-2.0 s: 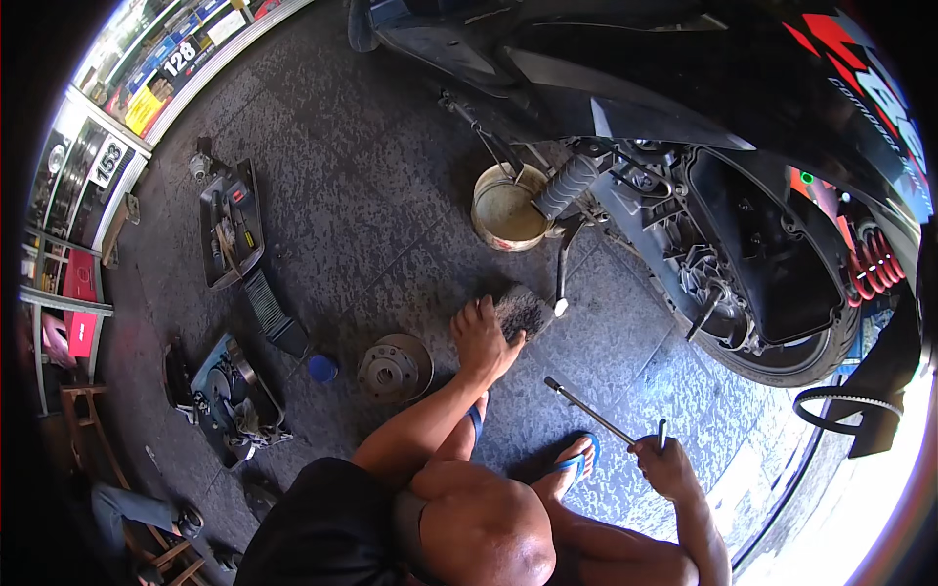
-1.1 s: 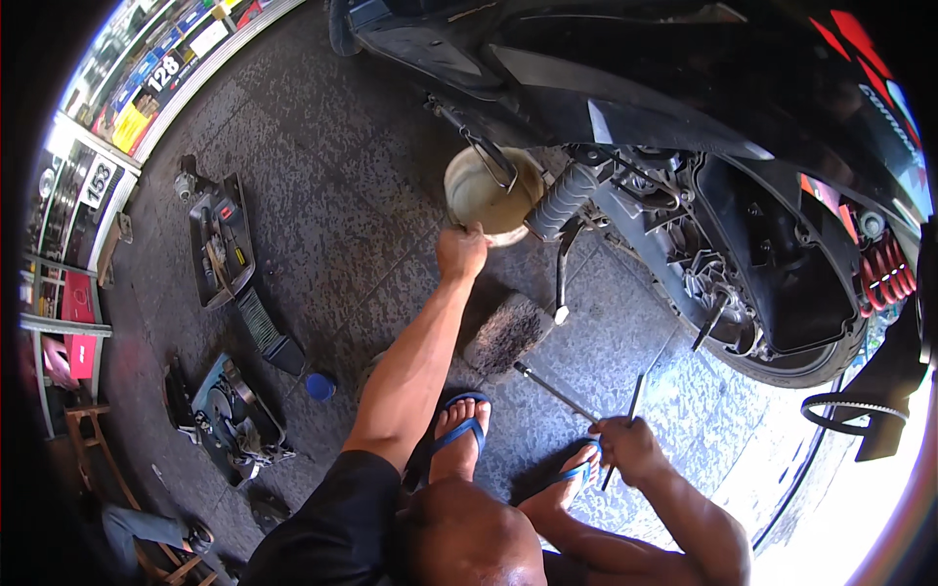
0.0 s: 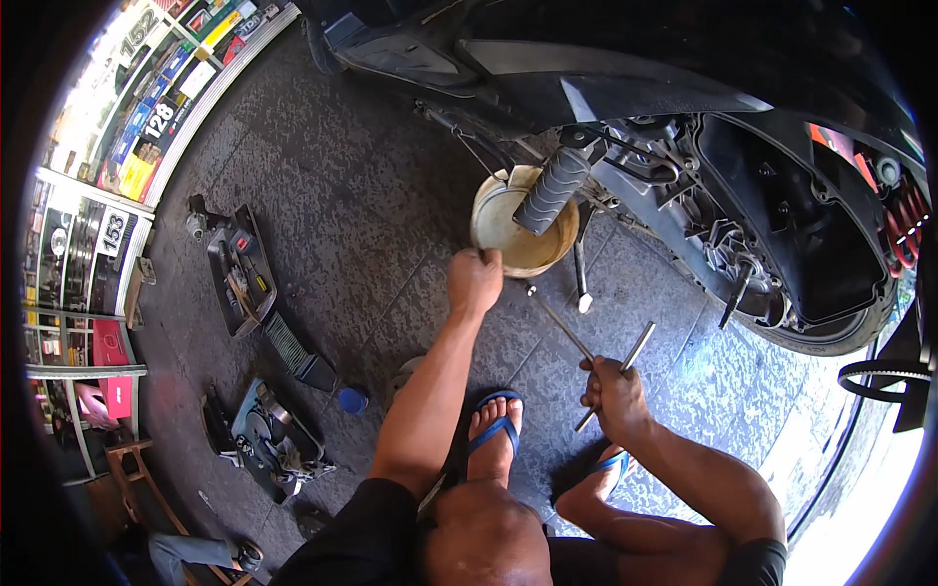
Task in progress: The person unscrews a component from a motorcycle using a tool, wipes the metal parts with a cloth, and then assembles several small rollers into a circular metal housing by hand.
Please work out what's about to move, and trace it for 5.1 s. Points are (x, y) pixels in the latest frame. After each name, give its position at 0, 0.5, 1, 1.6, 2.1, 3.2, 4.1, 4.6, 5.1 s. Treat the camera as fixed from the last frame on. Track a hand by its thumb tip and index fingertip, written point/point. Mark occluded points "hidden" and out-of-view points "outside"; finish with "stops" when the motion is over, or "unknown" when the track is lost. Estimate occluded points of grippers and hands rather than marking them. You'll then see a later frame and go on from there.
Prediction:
T-handle socket wrench: (575, 338) (564, 325) (568, 333) (573, 347) (610, 371) (655, 384) (682, 374) (559, 303) (523, 280)
cream plastic oil drain bucket: (522, 221) (527, 207) (534, 209) (533, 194) (544, 207) stops
round metal clutch pulley assembly: (409, 381) (409, 381) (409, 381) (409, 381) (409, 381) (409, 381) (565, 429) (563, 396) (563, 396)
left hand: (491, 245)/(490, 265) (503, 227)/(495, 241) (505, 220)/(474, 223) (510, 209)/(486, 209) (455, 438)/(455, 453) (389, 343)/(406, 339) (543, 383)/(531, 371) (503, 302)/(488, 298) (554, 217)/(545, 242)
right hand: (598, 357)/(585, 369) (588, 351)/(576, 363) (602, 367)/(587, 380) (607, 379)/(592, 392) (648, 399)/(636, 409) (685, 404)/(677, 409) (710, 398)/(701, 406) (549, 334)/(527, 355) (511, 330)/(494, 322)

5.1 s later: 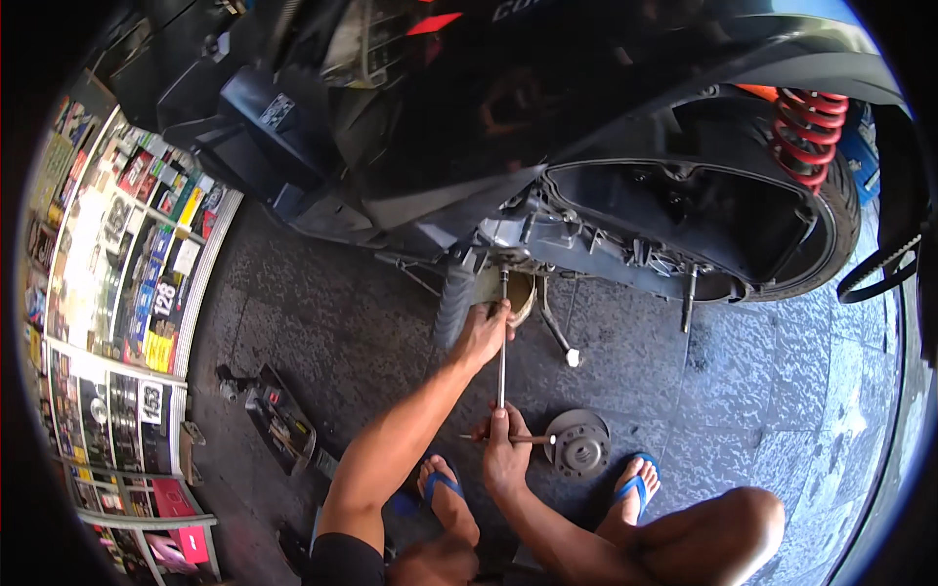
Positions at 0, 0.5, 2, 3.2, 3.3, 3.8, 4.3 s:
T-handle socket wrench: (501, 362) (478, 352) (479, 344) stops
round metal clutch pulley assembly: (577, 444) (577, 444) (577, 444) (624, 420) (645, 405) (643, 392) (643, 392)
left hand: (509, 298)/(512, 321) (499, 292)/(503, 318) (464, 421)/(449, 418) (468, 422)/(451, 420) (468, 422)/(452, 419) (468, 421)/(458, 418) (465, 426)/(449, 423)
right hand: (502, 407)/(489, 405) (462, 398)/(453, 391) (601, 435)/(550, 421) (632, 449)/(616, 445) (654, 431)/(636, 434) (562, 424)/(514, 411) (570, 431)/(530, 435)

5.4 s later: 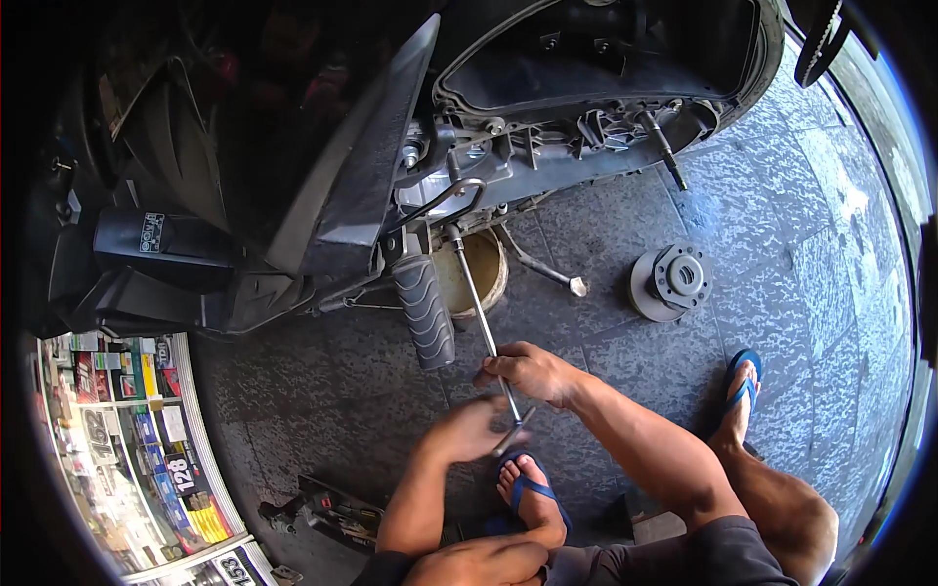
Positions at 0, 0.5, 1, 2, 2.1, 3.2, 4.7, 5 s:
left hand: (521, 427)/(513, 407) (427, 254)/(425, 243) (434, 262)/(420, 233) (438, 251)/(425, 214) (439, 250)/(426, 213) (476, 292)/(478, 310) (460, 249)/(452, 247) (456, 246)/(454, 249)
right hand: (482, 356)/(476, 372) (480, 375)/(475, 380) (464, 365)/(474, 383) (480, 362)/(493, 386) (479, 360)/(492, 384) (473, 382)/(478, 390) (481, 375)/(491, 381) (483, 366)/(488, 376)

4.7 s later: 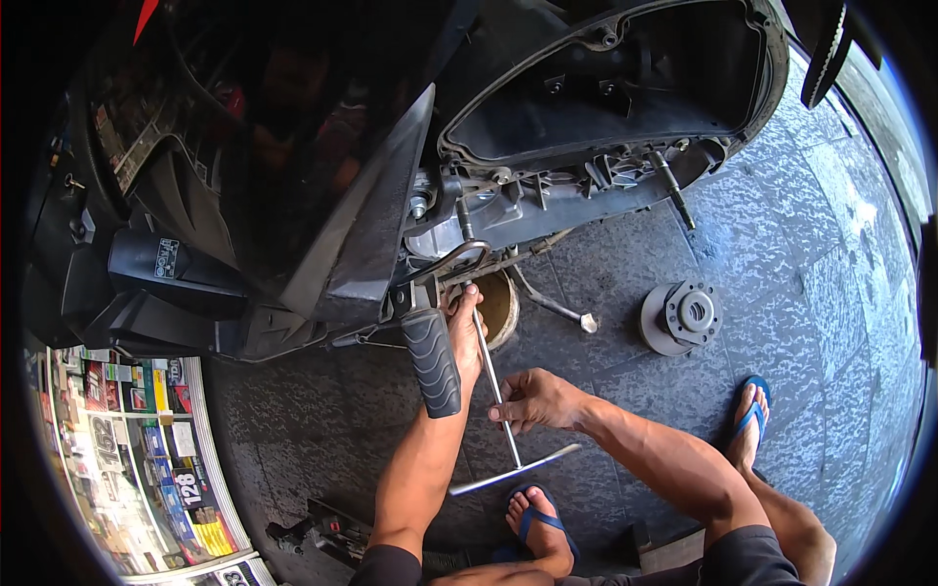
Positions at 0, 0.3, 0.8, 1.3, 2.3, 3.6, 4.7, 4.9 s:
T-handle socket wrench: (492, 378) (493, 377) (499, 375) (504, 367) (503, 394) (522, 387) (531, 410) (534, 412)
left hand: (472, 287)/(464, 283) (469, 283)/(466, 286) (484, 297)/(458, 283) (481, 297)/(459, 270) (480, 348)/(454, 317) (522, 378)/(524, 397) (524, 389)/(540, 402) (532, 395)/(547, 408)
right hand: (491, 412)/(501, 417) (493, 403)/(498, 412) (502, 400)/(508, 407) (504, 399)/(516, 397) (512, 438)/(519, 431) (528, 438)/(537, 433) (536, 437)/(547, 431) (545, 443)/(555, 437)

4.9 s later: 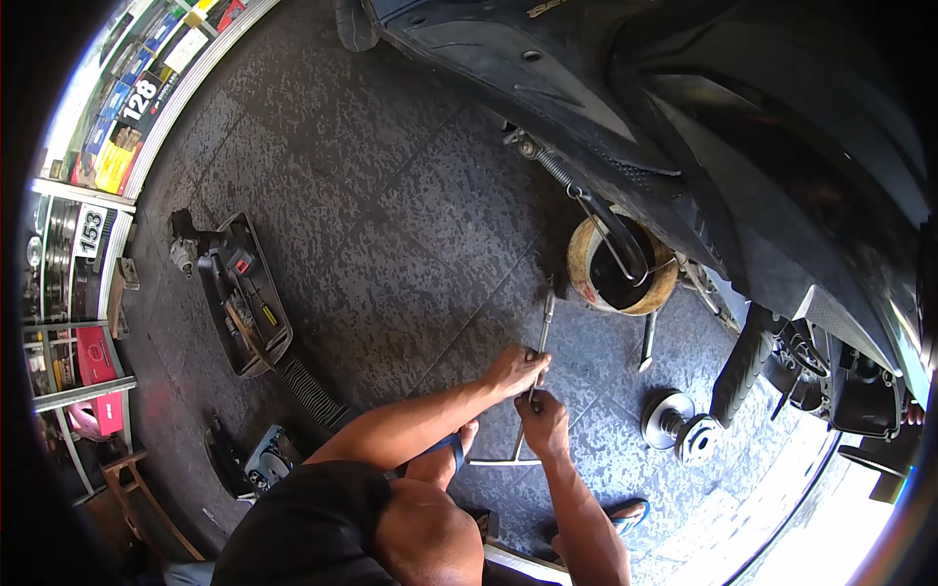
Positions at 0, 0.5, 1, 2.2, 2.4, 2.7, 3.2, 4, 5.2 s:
T-handle socket wrench: (536, 366) (492, 261) (471, 155) (468, 179) stops
dirty grey-black rag: hidden hidden hidden (321, 502) (321, 502) (321, 502) (302, 515) outside (781, 453)
left hand: (552, 354)/(544, 372) (502, 258)/(501, 274) (482, 145)/(480, 170) (409, 399)/(392, 382) (399, 495)/(394, 487) (377, 526)/(356, 522) (272, 515)/(274, 509) outside (501, 460)/(491, 441)
right hand: (522, 399)/(527, 400) (518, 394)/(524, 382) (533, 437)/(536, 427) (672, 477)/(677, 473) (662, 470)/(667, 460) (641, 492)/(632, 481) (628, 499)/(635, 475) outside (836, 457)/(832, 434)

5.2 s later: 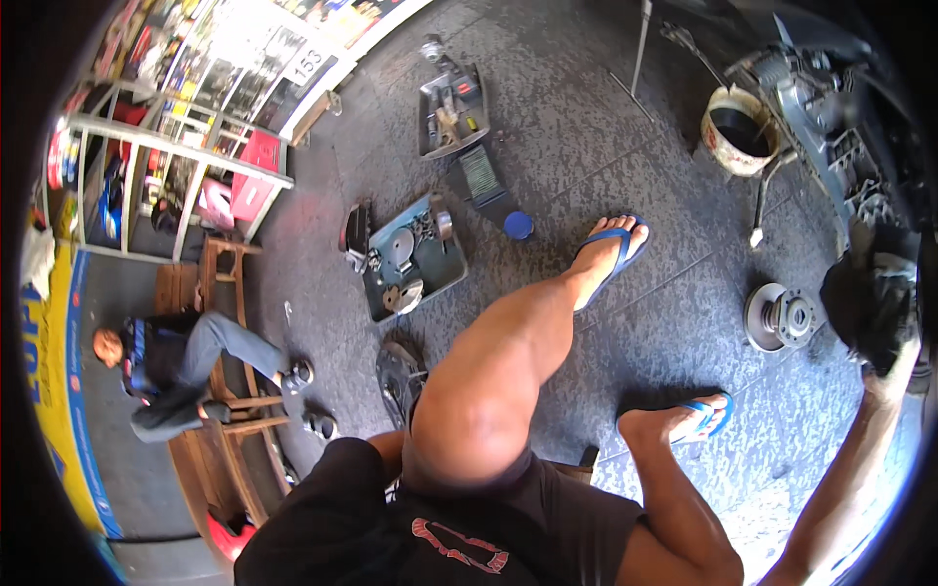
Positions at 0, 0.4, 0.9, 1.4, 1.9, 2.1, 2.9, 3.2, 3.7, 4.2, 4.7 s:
round metal clutch pulley assembly: (781, 318) (781, 318) (781, 318) (781, 318) (781, 318) (781, 318) (781, 318) (781, 318) (781, 318) (777, 311) (723, 315)
dirty grey-black rag: (872, 305) (897, 385) (838, 440) (524, 210) (543, 258) (512, 274) (594, 281) (544, 305) (561, 304) (526, 320) (537, 298)
left hand: (609, 264)/(605, 250) (483, 261)/(473, 264) (550, 214)/(524, 218) (534, 257)/(513, 214) (480, 284)/(481, 285) (503, 277)/(500, 257) (436, 286)/(437, 288) (433, 289)/(440, 294) (549, 333)/(561, 290) (523, 320)/(531, 307) (535, 296)/(540, 290)

